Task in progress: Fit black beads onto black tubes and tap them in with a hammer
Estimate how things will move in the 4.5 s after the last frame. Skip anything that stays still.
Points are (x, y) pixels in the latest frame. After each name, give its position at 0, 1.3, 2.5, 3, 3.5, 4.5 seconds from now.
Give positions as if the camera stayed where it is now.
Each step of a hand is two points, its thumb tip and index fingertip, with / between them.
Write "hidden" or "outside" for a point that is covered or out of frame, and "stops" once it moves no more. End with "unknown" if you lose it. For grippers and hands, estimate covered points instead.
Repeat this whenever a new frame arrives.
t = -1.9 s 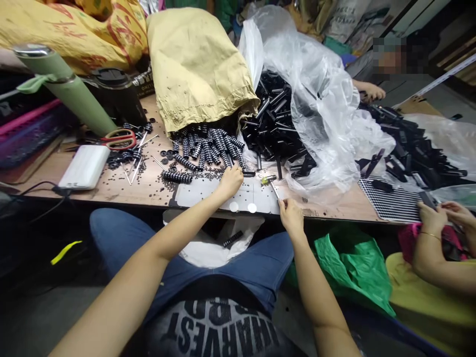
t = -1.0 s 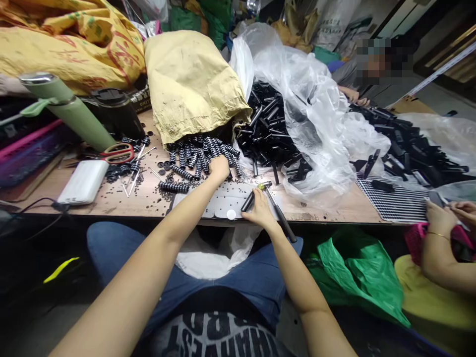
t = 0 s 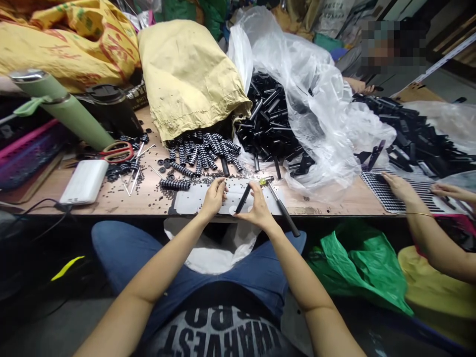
small hammer with yellow-green tip: (280, 204) (281, 201) (271, 195) (274, 203) stops
black plastic tube: (243, 198) (235, 197) (228, 235) hidden hidden hidden
black beaded strip: (222, 191) (235, 197) (228, 234) hidden hidden hidden
black plastic tube: (225, 167) (225, 167) (225, 167) (222, 171) (224, 195) (221, 200)
black beaded strip: (175, 184) (175, 184) (175, 184) (180, 177) (192, 185) (218, 201)
left hand: (225, 182)/(227, 178) (232, 199)/(239, 193) (217, 199)/(211, 190) (190, 178)/(185, 169) unknown
right hand: (234, 214)/(248, 181) (276, 201)/(281, 200) (273, 197)/(275, 201) (223, 179)/(222, 181) (223, 207)/(222, 173) (216, 214)/(221, 180)

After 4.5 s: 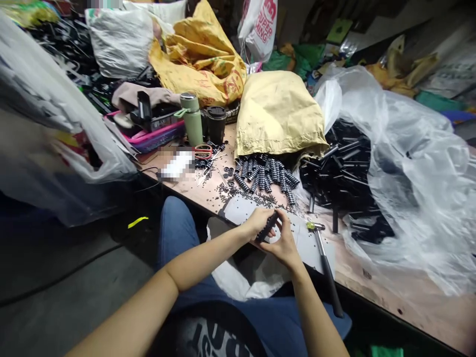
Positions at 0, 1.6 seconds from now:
small hammer with yellow-green tip: (324, 260) (272, 244)
black plastic tube: (268, 227) (258, 231)
left hand: (275, 209)/(280, 218) (271, 235)/(277, 222)
right hand: (260, 239)/(277, 210) (270, 242)/(270, 250)

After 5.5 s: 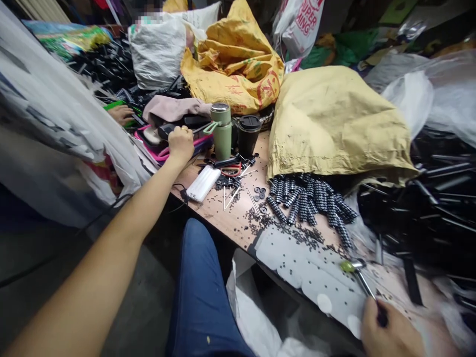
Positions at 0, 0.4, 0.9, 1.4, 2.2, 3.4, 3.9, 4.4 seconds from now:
small hammer with yellow-green tip: (378, 308) (379, 315) (380, 318) (384, 319) (381, 315) (379, 313) (381, 319) (382, 319)
small black rectangular case: (227, 162) (227, 162) (227, 162) (228, 164) (230, 169) (150, 142) hidden hidden
left hand: (192, 135)/(193, 135) (237, 185)/(233, 181) (245, 179)/(238, 171) (266, 173)/(252, 170) (228, 172)/(231, 169) (163, 142)/(164, 142) (248, 174)/(247, 166) (316, 184)/(300, 175)
right hand: (371, 300)/(377, 298) (372, 303)/(375, 302) (374, 307)/(375, 305) (378, 310)/(378, 306) (375, 306)/(377, 303) (376, 305)/(380, 303) (374, 307)/(375, 304) (373, 308)/(372, 307)

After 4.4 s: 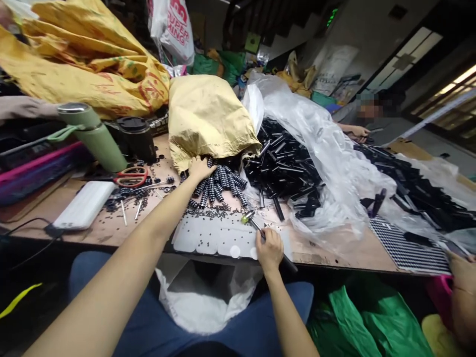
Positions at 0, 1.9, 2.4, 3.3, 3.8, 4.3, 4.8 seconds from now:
small hammer with yellow-green tip: (263, 234) (267, 231) (267, 231) (264, 239) (250, 266) (260, 250) (274, 265)
black plastic tube: hidden (246, 239) (226, 245) (226, 234) (219, 237) hidden hidden
black beaded strip: hidden (221, 209) (222, 246) (226, 234) (219, 237) hidden hidden
left hand: (217, 165)/(206, 161) (227, 207)/(230, 203) (229, 218)/(231, 227) (224, 236)/(231, 228) (237, 251)/(237, 229) (226, 223)/(226, 216) (215, 198)/(217, 192)
right hand: (260, 231)/(262, 231) (237, 254)/(249, 221) (219, 269)/(230, 222) (262, 235)/(262, 239) (245, 253)/(242, 259) (262, 241)/(265, 247) (262, 202)/(266, 203)

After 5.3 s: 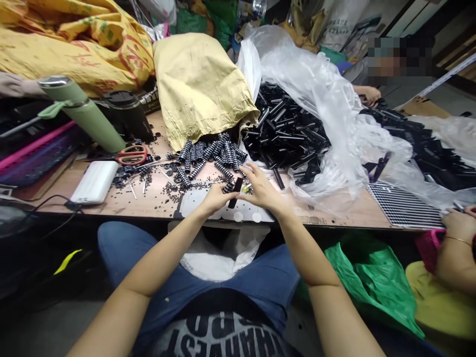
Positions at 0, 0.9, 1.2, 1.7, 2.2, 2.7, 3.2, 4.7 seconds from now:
small hammer with yellow-green tip: (264, 206) (264, 206) (264, 206) (264, 206) (266, 207) (265, 212) (244, 209) (270, 210)
black plastic tube: (236, 192) (244, 211) (239, 209) (230, 204) (233, 203) (232, 198) (224, 202) hidden
black beaded strip: (225, 189) (216, 192) (220, 200) (226, 205) (233, 203) (232, 198) (225, 201) hidden
left hand: (241, 193)/(234, 195) (219, 188)/(218, 186) (224, 181)/(229, 179) (233, 187)/(235, 186) (232, 205)/(237, 198) (234, 205)/(239, 195) (236, 206)/(240, 197) (227, 179)/(232, 179)
right hand: (237, 200)/(235, 176) (236, 228)/(246, 193) (228, 231)/(240, 188) (222, 223)/(233, 184) (255, 206)/(261, 198) (264, 214)/(263, 218) (245, 211)/(245, 214) (224, 219)/(233, 178)

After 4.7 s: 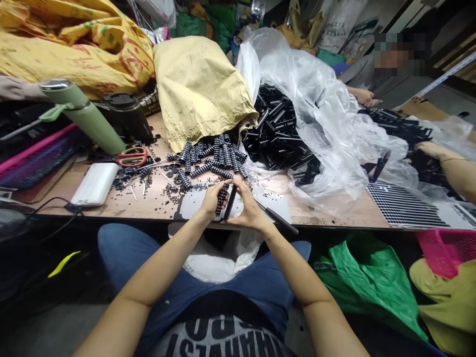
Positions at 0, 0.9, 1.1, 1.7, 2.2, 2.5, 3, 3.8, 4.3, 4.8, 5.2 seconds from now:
small hammer with yellow-green tip: (269, 211) (267, 210) (266, 207) (233, 215) (263, 209) (265, 218) (265, 218) (265, 218) (265, 218) (261, 217) (260, 210)
black plastic tube: (231, 202) (232, 201) (231, 201) (226, 206) (228, 253) hidden hidden hidden hidden hidden hidden
black beaded strip: (221, 199) (232, 201) (231, 201) (226, 206) (228, 253) hidden hidden hidden hidden hidden hidden
black plastic tube: hidden hidden hidden hidden hidden (284, 162) (240, 193) (232, 206) (227, 208) (224, 204) (220, 202)
black beaded strip: hidden hidden hidden hidden hidden (207, 169) (228, 194) (222, 203) (223, 209) (224, 204) (220, 202)
left hand: (226, 181)/(231, 181) (229, 207)/(236, 199) (228, 205)/(234, 197) (240, 214)/(242, 198) (212, 171)/(210, 163) (213, 169)/(212, 162) (243, 195)/(235, 196) (227, 187)/(232, 184) (230, 188)/(233, 188) (220, 208)/(229, 197) (217, 206)/(224, 199)
right hand: (223, 221)/(233, 180) (251, 209)/(257, 197) (267, 207)/(267, 212) (235, 215)/(236, 215) (264, 203)/(266, 207) (283, 162)/(286, 164) (244, 198)/(238, 184) (229, 222)/(232, 184) (223, 223)/(227, 186) (245, 214)/(254, 200) (258, 212)/(259, 215)

